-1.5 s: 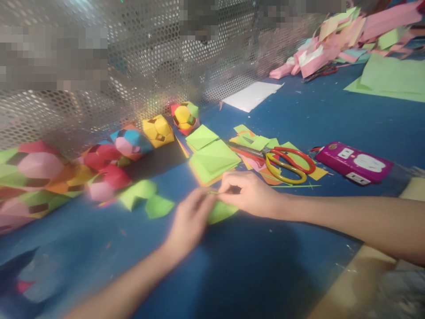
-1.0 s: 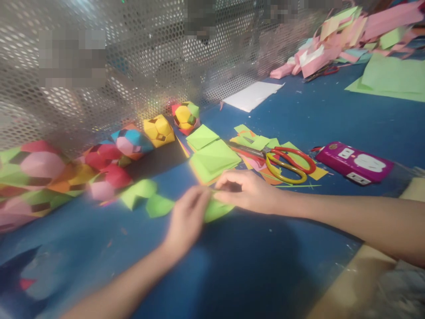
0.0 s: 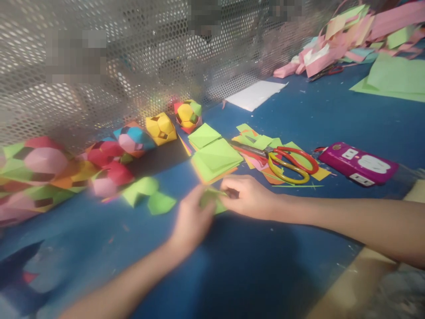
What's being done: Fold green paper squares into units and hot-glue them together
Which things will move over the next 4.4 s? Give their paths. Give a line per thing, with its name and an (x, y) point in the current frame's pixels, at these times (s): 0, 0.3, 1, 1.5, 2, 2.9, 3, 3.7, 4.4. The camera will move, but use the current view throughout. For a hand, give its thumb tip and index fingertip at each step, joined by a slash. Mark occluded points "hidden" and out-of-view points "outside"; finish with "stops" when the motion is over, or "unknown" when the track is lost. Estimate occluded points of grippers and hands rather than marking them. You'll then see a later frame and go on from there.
green folded paper unit: (214, 200) (215, 200) (217, 203) (221, 205) (216, 201) (207, 193) (208, 193) (213, 196) (215, 198)
left hand: (209, 201)/(215, 197) (213, 200)/(217, 189) (212, 192)/(219, 192) (216, 195)/(222, 197) (210, 189)/(215, 190) (204, 187)/(204, 183) (204, 187)/(204, 184) (217, 202)/(221, 187) (213, 196)/(217, 187)
right hand: (220, 196)/(231, 200) (220, 195)/(232, 200) (221, 194)/(235, 199) (221, 191)/(226, 197) (219, 191)/(220, 189) (219, 198)/(215, 200) (219, 198)/(216, 201) (218, 193)/(218, 196) (220, 189)/(223, 194)

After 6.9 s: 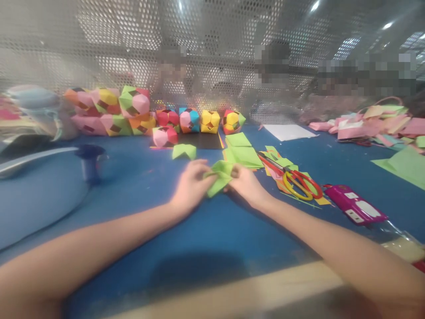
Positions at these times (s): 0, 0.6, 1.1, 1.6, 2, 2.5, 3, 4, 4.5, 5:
green folded paper unit: (224, 170) (219, 176) (222, 180) (231, 169) (225, 175) (222, 176) (219, 176) (223, 177) (224, 173) (225, 172)
left hand: (215, 176)/(211, 177) (213, 176)/(210, 168) (224, 180)/(216, 177) (218, 180)/(220, 177) (218, 181)/(210, 182) (216, 178)/(205, 169) (216, 176)/(212, 173) (219, 177)/(222, 172) (222, 188)/(227, 170) (223, 185)/(223, 172)
right hand: (220, 180)/(227, 176) (221, 185)/(223, 184) (228, 179)/(223, 178) (242, 166)/(240, 169) (233, 172)/(230, 174) (229, 175)/(226, 176) (219, 183)/(219, 179) (225, 182)/(227, 171) (230, 175)/(233, 174) (230, 173)/(233, 174)

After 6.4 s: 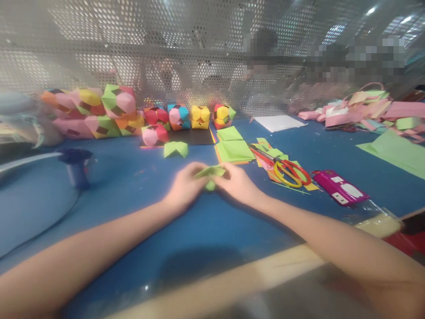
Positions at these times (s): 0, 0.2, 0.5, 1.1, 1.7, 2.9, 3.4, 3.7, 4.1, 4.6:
green folded paper unit: (209, 176) (211, 177) (209, 180) (210, 181) (212, 183) (210, 182) (210, 183) (210, 183) (211, 183) (209, 188)
green folded paper unit: (215, 173) (217, 173) (213, 177) (214, 176) (216, 181) (215, 180) (214, 178) (215, 179) (215, 181) (213, 186)
right hand: (211, 179)/(214, 175) (215, 178)/(216, 177) (213, 179)/(215, 180) (216, 177)/(213, 176) (221, 174)/(222, 177) (218, 172)/(222, 176) (214, 177)/(217, 177) (217, 177)/(219, 179) (217, 178)/(221, 184) (215, 179)/(223, 187)

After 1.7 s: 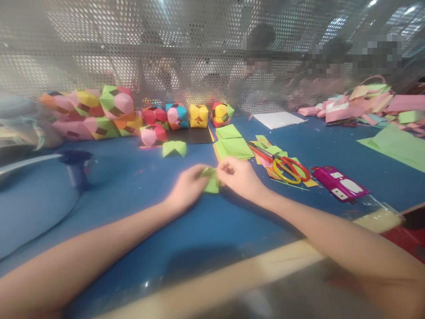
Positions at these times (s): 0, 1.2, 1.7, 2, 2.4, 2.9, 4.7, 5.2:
green folded paper unit: (211, 182) (208, 180) (208, 181) (208, 181) (209, 182) (207, 186) (206, 180) (253, 198)
green folded paper unit: (214, 179) (214, 178) (213, 177) (213, 177) (213, 179) (212, 184) (211, 177) (265, 198)
left hand: (209, 178)/(213, 172) (209, 173)/(205, 173) (208, 175)/(204, 175) (207, 177)/(207, 175) (208, 173)/(208, 172) (208, 171)/(212, 172) (204, 178)/(214, 175) (242, 190)/(257, 184)
right hand: (219, 172)/(220, 175) (216, 170)/(220, 174) (212, 175)/(216, 175) (215, 176)/(217, 178) (215, 176)/(220, 182) (213, 178)/(222, 185) (215, 177)/(214, 180) unknown

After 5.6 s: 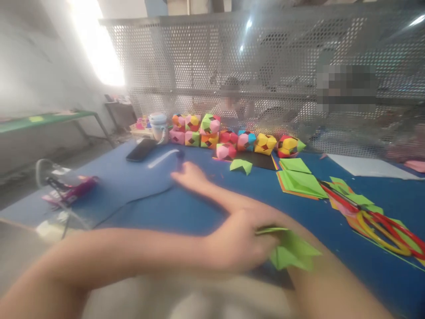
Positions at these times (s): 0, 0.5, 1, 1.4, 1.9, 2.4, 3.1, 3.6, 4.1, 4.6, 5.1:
green folded paper unit: (286, 248) (251, 239) (238, 230) (219, 202) (225, 194) (228, 199) stops
green folded paper unit: (301, 253) (262, 241) (247, 230) (227, 203) (232, 195) (234, 201) stops
blue hot glue gun: (179, 159) (181, 159) (212, 168) (260, 181) (258, 202) (255, 206) (254, 207) (258, 206) (252, 207) (255, 206) (257, 206)
left hand: (277, 238)/(305, 239) (245, 229)/(261, 231) (233, 221)/(245, 219) (222, 200)/(223, 202) (228, 196)/(232, 192) (230, 199)/(232, 200) stops
right hand: (172, 174)/(180, 170) (173, 166)/(181, 166) (210, 179)/(209, 177) (255, 198)/(250, 199) (252, 208)/(255, 205) (251, 212)/(254, 209) (252, 213)/(256, 210) stops

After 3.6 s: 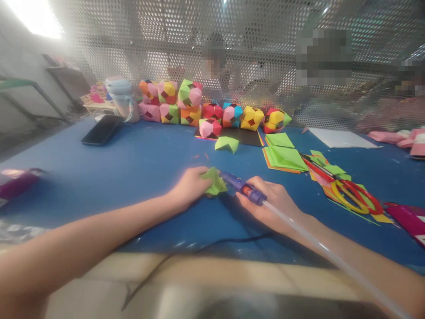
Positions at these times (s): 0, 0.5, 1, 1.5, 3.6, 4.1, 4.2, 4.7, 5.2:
green folded paper unit: (212, 182) (212, 184) (213, 184) (213, 183) (213, 183) (212, 184) (213, 185) (216, 189) (227, 205)
green folded paper unit: (219, 183) (219, 188) (220, 187) (220, 185) (222, 183) (221, 183) (222, 185) (226, 190) (236, 210)
blue hot glue gun: (244, 189) (239, 191) (242, 190) (244, 189) (251, 173) (252, 171) (251, 171) (256, 172) (256, 172)
left hand: (212, 184)/(216, 183) (213, 183)/(217, 184) (214, 183)/(216, 184) (213, 183)/(216, 184) (223, 186)/(221, 182) (220, 187)/(219, 185) (223, 190)/(221, 187) (225, 191)/(222, 186) (230, 201)/(226, 199)
right hand: (240, 195)/(244, 192) (237, 196)/(241, 193) (238, 195)/(242, 193) (239, 195)/(244, 193) (245, 177)/(241, 171) (246, 176)/(241, 171) (245, 176)/(242, 173) (256, 209)/(269, 223) (235, 195)/(239, 199)

